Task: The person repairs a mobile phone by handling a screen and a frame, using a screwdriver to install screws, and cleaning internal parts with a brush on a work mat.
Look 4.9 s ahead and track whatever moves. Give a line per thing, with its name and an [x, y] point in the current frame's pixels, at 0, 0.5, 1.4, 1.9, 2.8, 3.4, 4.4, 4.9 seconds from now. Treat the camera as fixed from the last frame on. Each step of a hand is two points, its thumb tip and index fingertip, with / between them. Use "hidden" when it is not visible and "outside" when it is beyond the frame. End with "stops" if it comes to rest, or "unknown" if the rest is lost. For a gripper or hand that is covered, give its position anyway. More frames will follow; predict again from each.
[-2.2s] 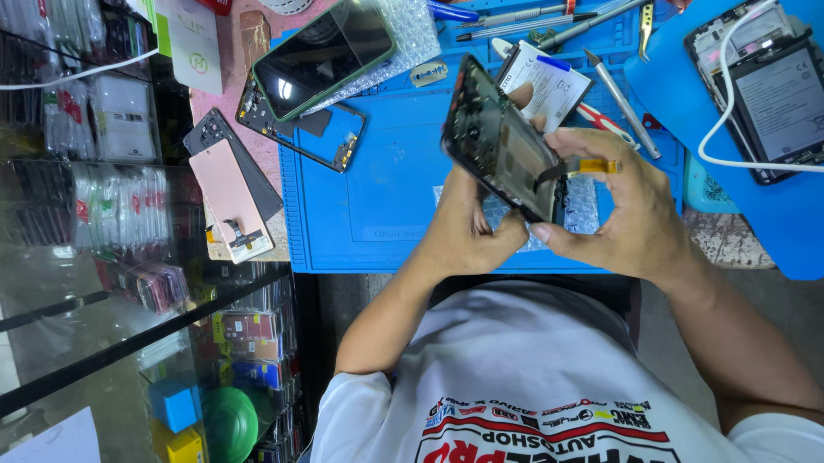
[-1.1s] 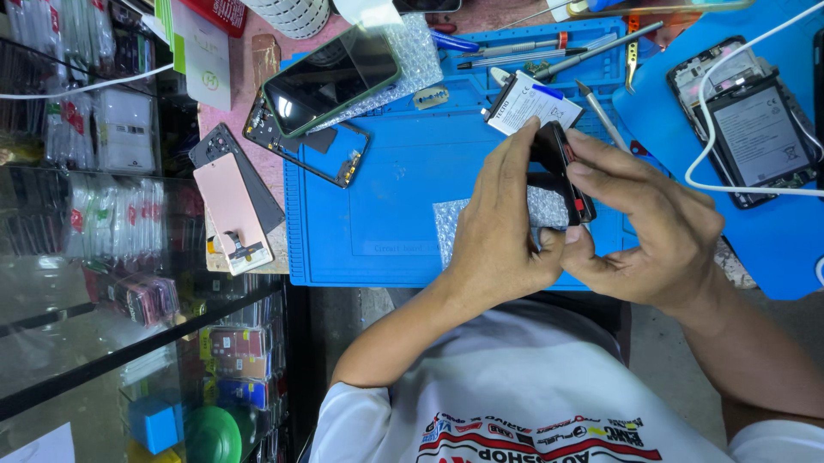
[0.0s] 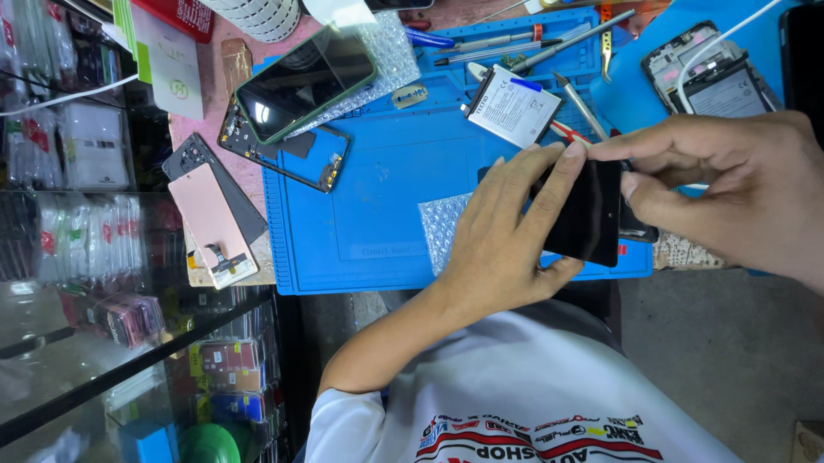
black phone screen with red tab: [566, 210] [507, 208] [443, 223] [450, 233] [400, 202] [351, 187] [332, 186] [332, 186]
black and silver phone frame: [618, 199] [573, 173] [563, 154] [536, 158] [567, 138] [546, 199] [525, 219] [532, 213]
left hand: [573, 266]/[577, 146] [544, 245]/[492, 154] [502, 247]/[424, 149] [486, 231]/[428, 148] [397, 230]/[359, 157] [368, 224]/[304, 163] [476, 200]/[544, 189] [484, 204]/[548, 190]
right hand: [627, 181]/[602, 149] [610, 134]/[587, 119] [627, 120]/[612, 67] [592, 134]/[585, 71] [625, 126]/[581, 59] [617, 160]/[572, 96] [545, 158]/[528, 130] [552, 148]/[537, 143]

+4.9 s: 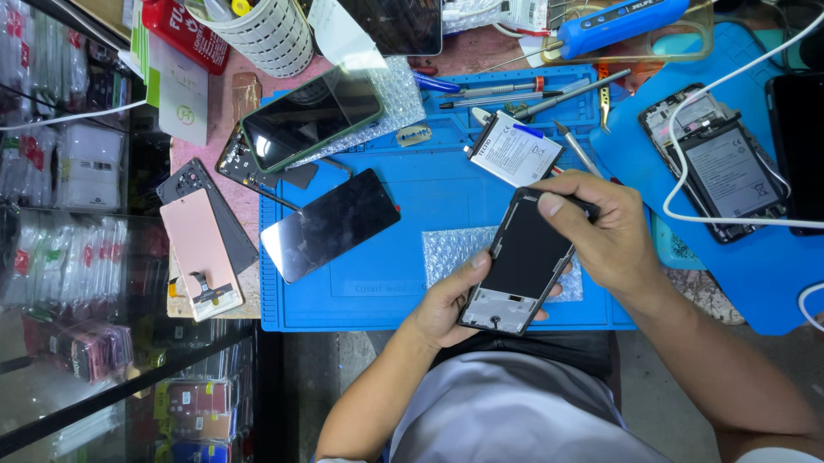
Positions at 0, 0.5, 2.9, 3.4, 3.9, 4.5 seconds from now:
black and silver phone frame: [525, 261] [523, 260] hidden [510, 306] [489, 258] [513, 252]
blue electric tool with metal rod: [622, 22] [622, 22] [622, 22] [622, 22] [637, 94] [651, 162]
left hand: [481, 251]/[540, 240] [483, 250]/[547, 244] [531, 298]/[535, 239] [486, 291]/[516, 252] [452, 249]/[503, 228] [490, 322]/[452, 254]
right hand: [544, 203]/[530, 197] [534, 203]/[529, 203] [503, 248]/[509, 241] [582, 178]/[600, 180] [621, 43]/[640, 36] [679, 135]/[618, 155]

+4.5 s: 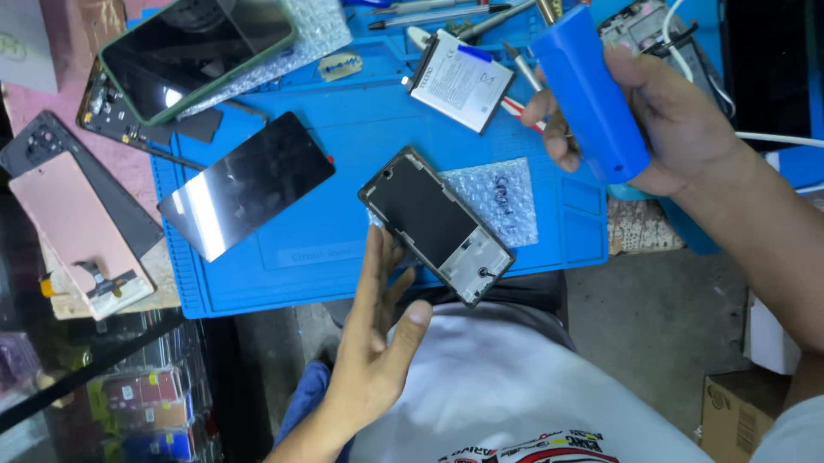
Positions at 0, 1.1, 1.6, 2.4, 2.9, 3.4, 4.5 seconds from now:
black and silver phone frame: [435, 226] [439, 261] [439, 261] [439, 261] [439, 261] [439, 261] [403, 250]
blue electric tool with metal rod: [588, 96] [422, 281] [366, 322] [429, 210] [415, 252] [548, 284] [492, 253]
white charging cable: [760, 136] [678, 153] [660, 163] [611, 190] [595, 190] [632, 180] [632, 180]
left hand: [422, 305]/[368, 231] [385, 241]/[397, 198] [339, 264]/[354, 216] [365, 135]/[408, 124] [335, 201]/[378, 159] [534, 277]/[505, 190] [433, 280]/[396, 233]
right hand: [615, 55]/[545, 86] [720, 144]/[726, 144] unknown

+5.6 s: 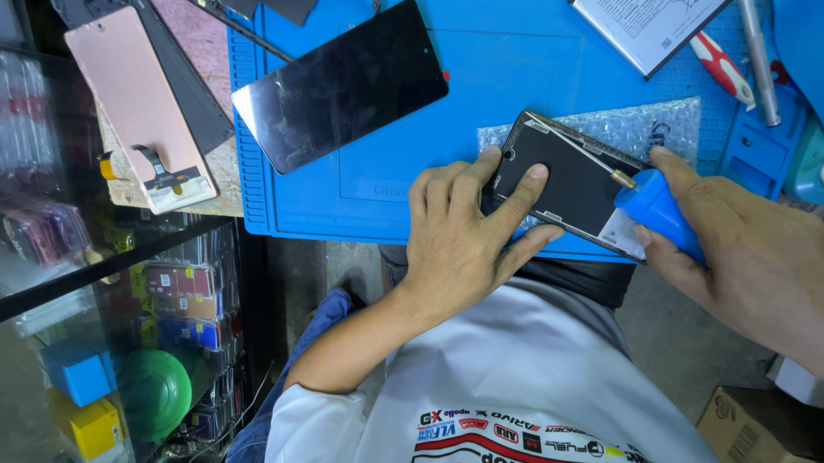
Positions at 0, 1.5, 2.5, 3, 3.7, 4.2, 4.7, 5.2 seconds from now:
black and silver phone frame: [575, 188] [601, 182] [634, 182] [625, 187] [636, 190] [655, 177] [669, 140] [666, 141]
blue electric tool with metal rod: [662, 215] [673, 223] [695, 236] [677, 213] [701, 213] [690, 219] [743, 211] outside
left hand: [557, 236]/[540, 171] [558, 235]/[540, 170] [555, 232]/[539, 168] [559, 237]/[545, 172] [567, 210]/[533, 115] [555, 191]/[538, 123] [551, 227]/[554, 158] [550, 223]/[548, 161]
right hand: [649, 239]/[664, 153] [659, 246]/[679, 161] [683, 254]/[702, 174] [668, 241]/[682, 153] [678, 232]/[712, 151] [670, 239]/[704, 168] [718, 233]/[747, 164] [759, 14]/outside

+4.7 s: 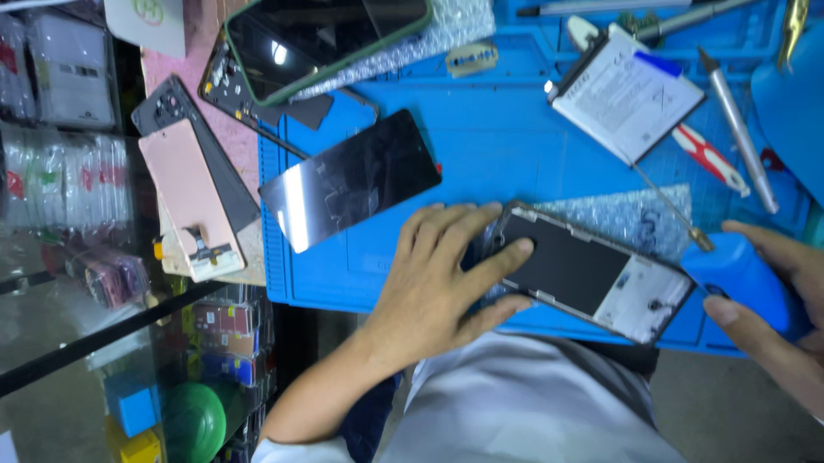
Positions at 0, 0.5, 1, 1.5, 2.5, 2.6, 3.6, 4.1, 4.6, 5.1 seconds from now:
black and silver phone frame: [587, 273] [588, 268] [593, 261] [586, 219] [556, 216] [566, 213] [559, 232] stops
blue electric tool with metal rod: [744, 280] [750, 86] [785, 95] stops
red and white toothbrush: [708, 157] [708, 157] [684, 133] [675, 199] [636, 242] [527, 293] [640, 217] [683, 301] [679, 298] [589, 361]
left hand: [527, 309]/[524, 247] [529, 302]/[523, 245] [547, 300]/[525, 241] [546, 294]/[511, 234] [537, 292]/[406, 245] [538, 291]/[403, 248] [517, 308]/[403, 261] [514, 304]/[410, 261] [512, 306]/[405, 282] [511, 309]/[417, 246]
right hand: [713, 305]/[738, 236] [713, 116]/[782, 30] [679, 150]/[710, 138] [708, 254]/[722, 237] [634, 303]/[620, 267] [587, 341]/[570, 306] [684, 265]/[664, 218] [720, 349]/[696, 298] [698, 353]/[683, 329] [656, 336]/[629, 289]

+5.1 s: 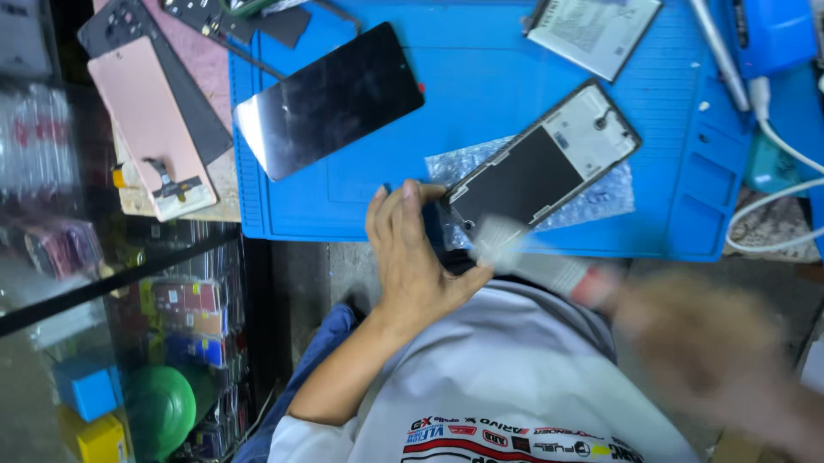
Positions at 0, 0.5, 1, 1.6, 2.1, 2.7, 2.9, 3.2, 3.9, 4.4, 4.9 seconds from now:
black and silver phone frame: [541, 165] [546, 174] [533, 164] [538, 167] [534, 164] [533, 165] [534, 168] [535, 168] [536, 168] [537, 163] [525, 154]
blue electric tool with metal rod: [772, 28] outside [793, 164] [725, 265] [713, 268] [701, 231] [693, 217] [669, 219] [668, 216] [631, 248] [590, 268]
red and white toothbrush: [579, 280] outside outside hidden hidden hidden hidden hidden hidden hidden hidden
left hand: [495, 254]/[405, 179] [489, 242]/[413, 158] [496, 249]/[419, 175] [502, 261]/[426, 202] [505, 259]/[429, 207] [498, 254]/[413, 186] [497, 255]/[409, 187] [499, 258]/[408, 187] [500, 259]/[409, 190] [509, 259]/[406, 198] [507, 258]/[371, 219]
right hand: [635, 268]/[610, 225] [717, 19]/outside [769, 178]/[791, 128] [700, 278]/[731, 232] [686, 282]/[720, 235] [674, 251]/[709, 204] [669, 239]/[701, 188] [644, 238]/[668, 183] [644, 242]/[668, 185] [606, 268]/[621, 214] [568, 287]/[577, 237]

